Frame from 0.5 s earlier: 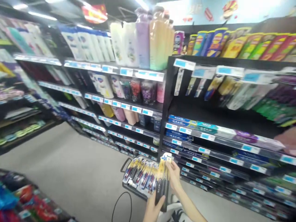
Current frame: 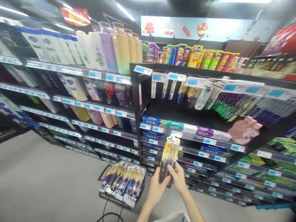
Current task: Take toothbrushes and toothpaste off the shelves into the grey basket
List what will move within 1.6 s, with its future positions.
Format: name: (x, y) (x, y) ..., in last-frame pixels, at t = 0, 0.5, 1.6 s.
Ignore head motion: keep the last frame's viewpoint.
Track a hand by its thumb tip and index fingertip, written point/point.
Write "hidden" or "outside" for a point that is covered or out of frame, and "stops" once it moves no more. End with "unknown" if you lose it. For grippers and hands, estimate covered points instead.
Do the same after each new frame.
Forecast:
yellow and black toothbrush pack: (169, 159) (201, 157) (209, 106)
left hand: (169, 175)/(168, 166) (209, 175)/(203, 163) (204, 180)/(212, 175)
right hand: (168, 165)/(165, 161) (214, 171)/(204, 161) (213, 117)/(210, 110)

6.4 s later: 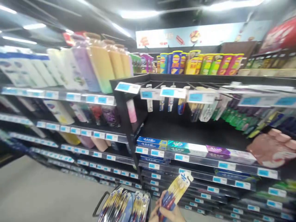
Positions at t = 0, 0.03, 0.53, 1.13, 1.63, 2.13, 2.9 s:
yellow and blue toothbrush pack: (175, 194) (177, 194) (185, 173) (194, 172) (181, 167) (195, 132) (189, 117)
left hand: (169, 211)/(170, 202) (169, 211)/(170, 202) (184, 195)/(187, 208) (183, 185)/(187, 188) (185, 192)/(182, 188) (183, 208)/(183, 206) (187, 211)/(187, 212)
right hand: (163, 210)/(162, 197) (165, 208)/(164, 196) (192, 192)/(186, 182) (191, 179)/(192, 176) (185, 179)/(182, 180) (201, 148)/(197, 139) (194, 129)/(190, 124)

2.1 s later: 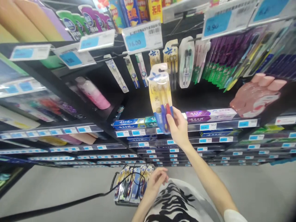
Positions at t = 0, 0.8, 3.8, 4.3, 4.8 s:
yellow and blue toothbrush pack: (161, 99) (148, 82) hidden hidden hidden
yellow and blue toothbrush pack: hidden hidden hidden (141, 184) (148, 186)
right hand: (168, 115)/(166, 107) (157, 95)/(156, 91) unknown

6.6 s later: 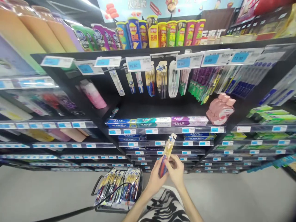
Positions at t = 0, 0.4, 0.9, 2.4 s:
yellow and blue toothbrush pack: (167, 155) (161, 147) (151, 95) hidden
left hand: (169, 173)/(165, 156) (161, 170)/(161, 159) (164, 185)/(170, 181) (158, 190)/(163, 177)
right hand: (166, 160)/(166, 156) (165, 150)/(166, 142) (157, 101)/(157, 91) unknown

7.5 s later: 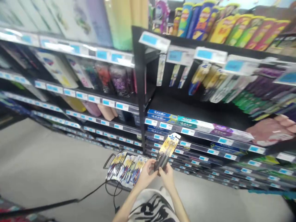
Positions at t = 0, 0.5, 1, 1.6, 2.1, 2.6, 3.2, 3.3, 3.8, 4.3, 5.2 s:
yellow and black toothbrush pack: (166, 152) (216, 164) (228, 167) (224, 163) (291, 130) (283, 112) (243, 93) (243, 93) (268, 93) stops
blue and white 9.90 price tag: (288, 78) (288, 78) (288, 78) (288, 78) (288, 78) (288, 78) (288, 78) (288, 78) (288, 78) (293, 78) (283, 73)
left hand: (158, 171)/(156, 162) (191, 173)/(190, 167) (205, 174)/(201, 166) (199, 169)/(194, 167) (210, 190)/(211, 193) (204, 183)/(206, 186) (196, 182)/(197, 184) (195, 182)/(196, 184) (194, 184)/(193, 185) (197, 185)/(195, 186) (190, 177)/(191, 179)
right hand: (159, 167)/(159, 162) (190, 172)/(188, 165) (202, 174)/(201, 165) (201, 173)/(197, 165) (235, 133)/(229, 126) (236, 120)/(228, 116) (222, 99)/(216, 100) (221, 98)/(216, 100) (226, 115)/(229, 107) outside (224, 149)/(223, 150)

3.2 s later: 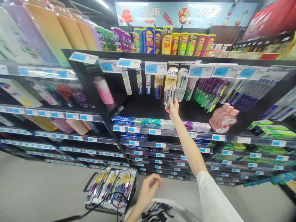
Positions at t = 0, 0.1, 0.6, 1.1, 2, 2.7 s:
blue and white 9.90 price tag: (201, 72) (201, 72) (201, 72) (197, 72) (180, 68) hidden
left hand: (159, 181)/(161, 182) (159, 181)/(160, 183) (158, 183)/(159, 185) (162, 184)/(162, 186) (154, 176)/(159, 179) (132, 183)/(135, 180)
right hand: (170, 96)/(169, 98) (169, 96)/(169, 99) (170, 109)/(175, 102) (189, 65)/(187, 57) (165, 139)/(155, 139) (148, 191)/(144, 189)

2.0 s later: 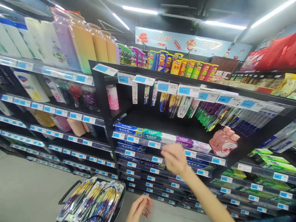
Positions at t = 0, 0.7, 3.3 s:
left hand: (146, 197)/(151, 201) (120, 201)/(123, 198) unknown
right hand: (166, 155)/(157, 154) (136, 214)/(131, 212) outside

